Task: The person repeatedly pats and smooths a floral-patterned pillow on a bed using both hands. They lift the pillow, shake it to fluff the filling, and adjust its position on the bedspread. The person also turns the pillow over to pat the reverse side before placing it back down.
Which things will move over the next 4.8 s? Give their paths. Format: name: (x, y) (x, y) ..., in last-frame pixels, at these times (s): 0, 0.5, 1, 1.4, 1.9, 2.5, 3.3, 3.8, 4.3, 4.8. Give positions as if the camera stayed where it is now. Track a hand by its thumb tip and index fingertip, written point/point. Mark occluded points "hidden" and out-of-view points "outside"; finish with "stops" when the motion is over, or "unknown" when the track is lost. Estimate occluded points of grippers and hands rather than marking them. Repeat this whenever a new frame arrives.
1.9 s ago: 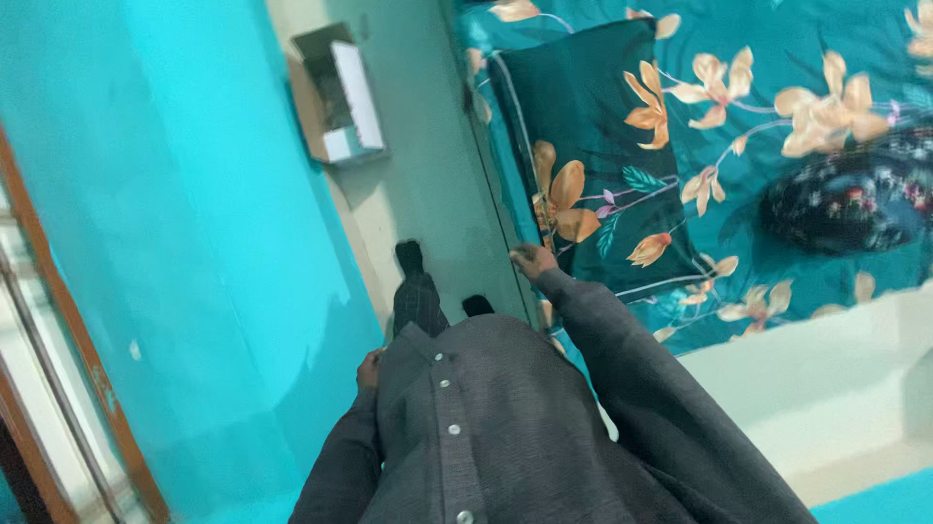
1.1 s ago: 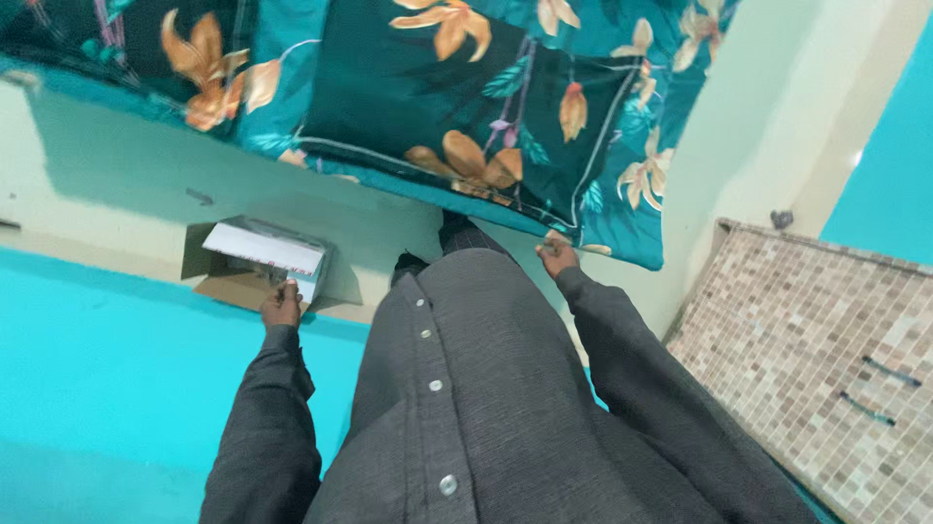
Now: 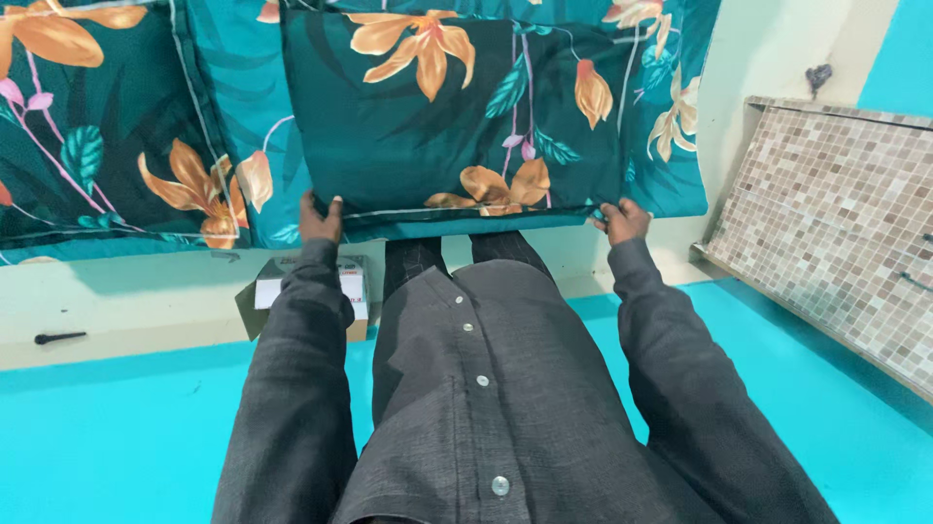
dark green floral pillow: (459, 114) (473, 117) (508, 151) (473, 146) (480, 83) stops
left hand: (340, 193)/(309, 182) (349, 191)/(337, 192) (327, 219)/(315, 204) (356, 244)/(334, 233) (421, 127)/(383, 97) (397, 148)/(354, 130) (387, 160)/(348, 136) (397, 147)/(349, 123) stops
right hand: (601, 201)/(612, 211) (643, 179)/(671, 157) (693, 215)/(704, 197) (597, 267)/(607, 259) (465, 144)/(478, 104) (357, 155)/(356, 115) (388, 117)/(391, 80) (572, 85)/(587, 67) (495, 94)/(510, 61) (520, 134)/(543, 104)

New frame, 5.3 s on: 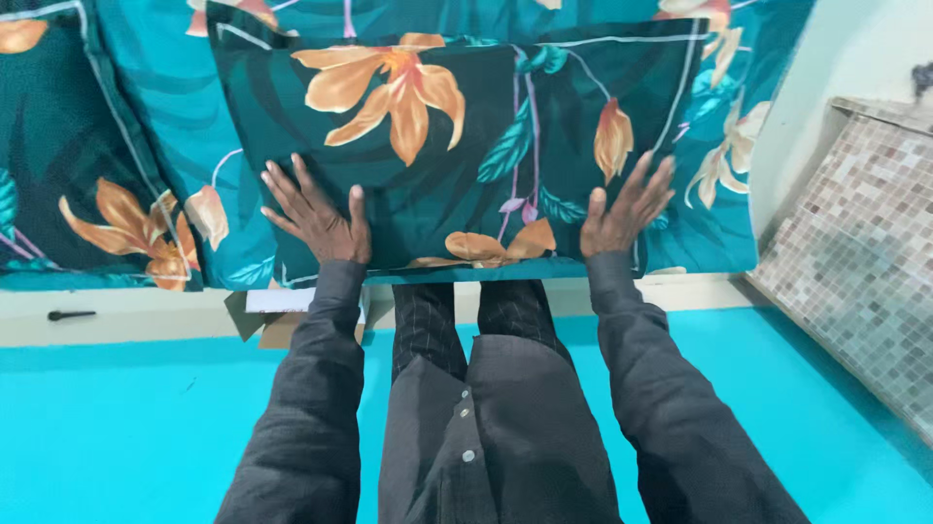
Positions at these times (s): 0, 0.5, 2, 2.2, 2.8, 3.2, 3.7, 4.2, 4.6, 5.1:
left hand: (360, 184)/(291, 157) (381, 78)/(326, 33) (448, 157)/(410, 103) (421, 175)/(382, 131) (409, 185)/(371, 146) (298, 173)/(260, 168) (274, 163)/(256, 157) (228, 28)/(222, 35) (228, 85)/(175, 72) (377, 115)/(338, 73)
right hand: (593, 184)/(644, 150) (546, 87)/(576, 41) (562, 156)/(602, 107) (530, 169)/(563, 124) (586, 164)/(624, 129) (574, 171)/(623, 124) (487, 126)/(520, 77) (496, 128)/(523, 81) (497, 121)/(526, 75) (505, 117)/(533, 71)

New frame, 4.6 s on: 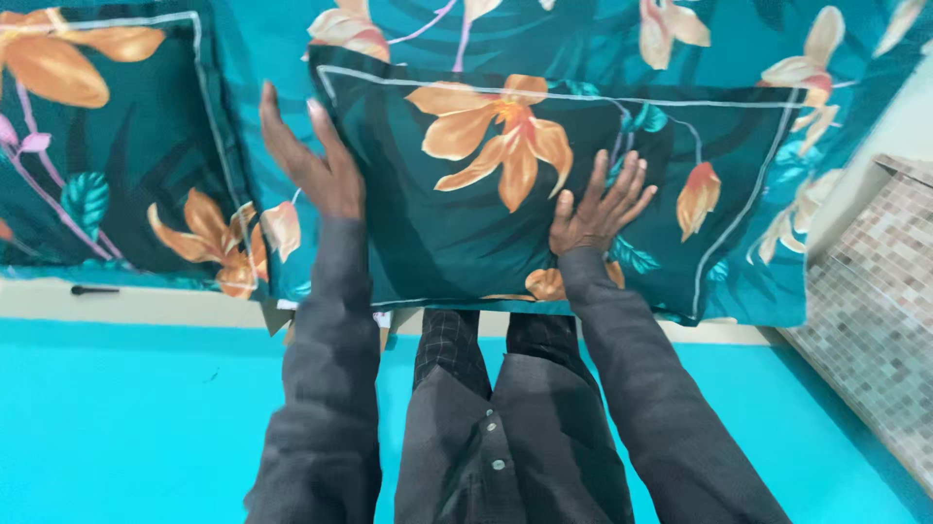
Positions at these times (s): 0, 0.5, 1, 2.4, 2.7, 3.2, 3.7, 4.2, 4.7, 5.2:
dark green floral pillow: (109, 146) (109, 146) (109, 146) (109, 146) (109, 146) (109, 146) (109, 146) (109, 146) (62, 96) (103, 85)
left hand: (317, 114)/(269, 93) (452, 161)/(424, 116) (450, 154)/(423, 110) (382, 402)/(374, 390) (360, 376)/(358, 366) (225, 371)/(236, 364) (159, 382)/(176, 377) (81, 337)/(96, 330) outside (10, 162)/(7, 156)
right hand: (568, 188)/(605, 150) (576, 184)/(612, 147) (575, 182)/(612, 145) (556, 322)/(571, 300) (508, 338)/(525, 313) (324, 269)/(345, 242) (224, 192)/(260, 174) (151, 147)/(225, 117) (155, 140)/(194, 80) (187, 144)/(201, 84)

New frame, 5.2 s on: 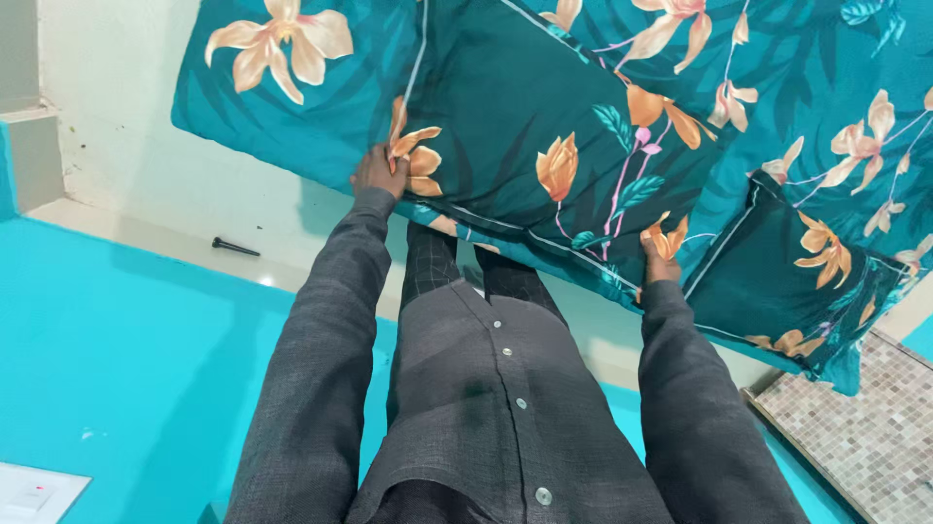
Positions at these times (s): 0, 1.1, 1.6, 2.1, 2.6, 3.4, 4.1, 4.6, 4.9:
dark green floral pillow: (551, 146) (517, 132) (531, 189) (548, 127) (537, 144) (517, 150) (552, 161) stops
left hand: (408, 161)/(387, 148) (340, 123)/(336, 133) (286, 13)/(302, 14) (357, 53)/(357, 52) (380, 142)/(354, 146) (380, 168)/(364, 167) (482, 175)/(446, 126) (575, 197)/(585, 144) (618, 181)/(630, 137)
right hand: (644, 228)/(689, 199) (611, 233)/(615, 231) (758, 270)/(752, 253) (665, 205)/(675, 201) (630, 228)/(651, 231) (610, 241)/(633, 254) (725, 221)/(810, 213) (621, 178)/(659, 160) (623, 184)/(660, 172)

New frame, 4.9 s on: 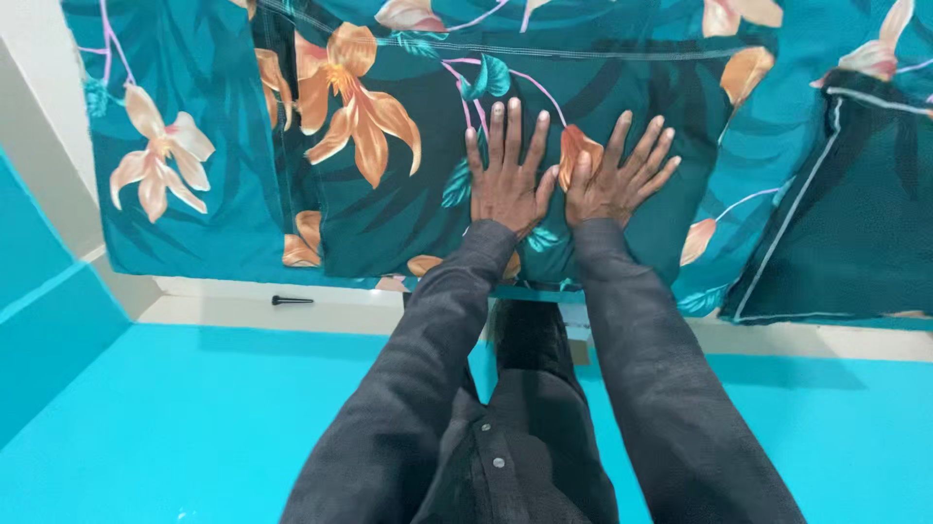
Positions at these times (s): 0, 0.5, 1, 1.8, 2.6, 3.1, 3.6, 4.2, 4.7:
left hand: (557, 168)/(543, 110) (537, 158)/(528, 92) (468, 173)/(434, 112) (397, 142)/(345, 89) (408, 143)/(358, 96) (407, 141)/(354, 96) (407, 137)/(356, 90) (392, 133)/(339, 88) (389, 136)/(335, 91)
right hand: (582, 156)/(625, 120) (557, 149)/(598, 117) (565, 157)/(598, 121) (572, 152)/(608, 119) (433, 143)/(449, 80) (612, 99)/(659, 47) (638, 102)/(688, 55) (605, 166)/(661, 134) (603, 168)/(658, 135)

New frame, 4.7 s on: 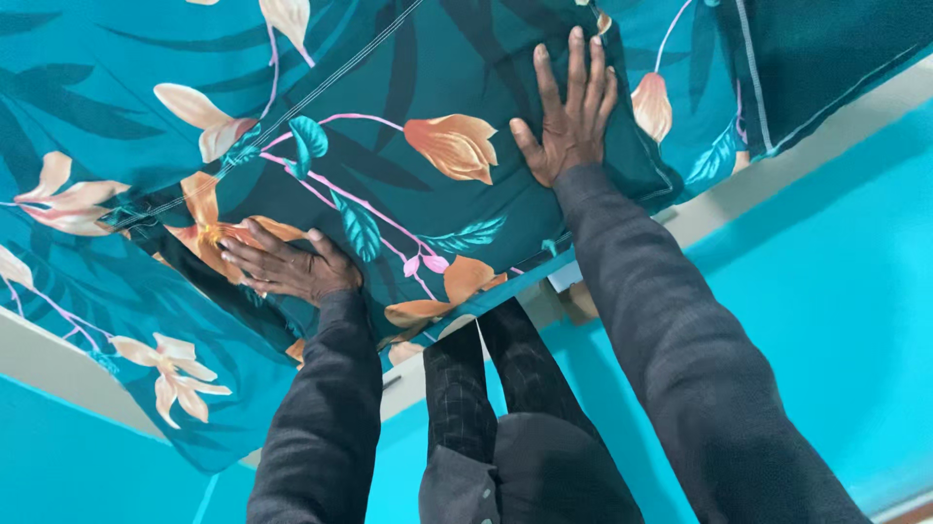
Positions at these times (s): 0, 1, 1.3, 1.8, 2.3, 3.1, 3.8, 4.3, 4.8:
left hand: (310, 228)/(244, 223) (293, 214)/(226, 210) (292, 210)/(228, 205) (294, 208)/(230, 207) (299, 212)/(232, 208) (297, 220)/(232, 213) (296, 218)/(233, 212) (298, 217)/(233, 208) (305, 214)/(238, 205)
right hand: (512, 121)/(541, 52) (531, 183)/(577, 120) (496, 164)/(536, 103) (427, 224)/(441, 171) (543, 145)/(584, 90) (524, 89)/(579, 14) (414, 42)/outside (441, 76)/outside (500, 59)/outside

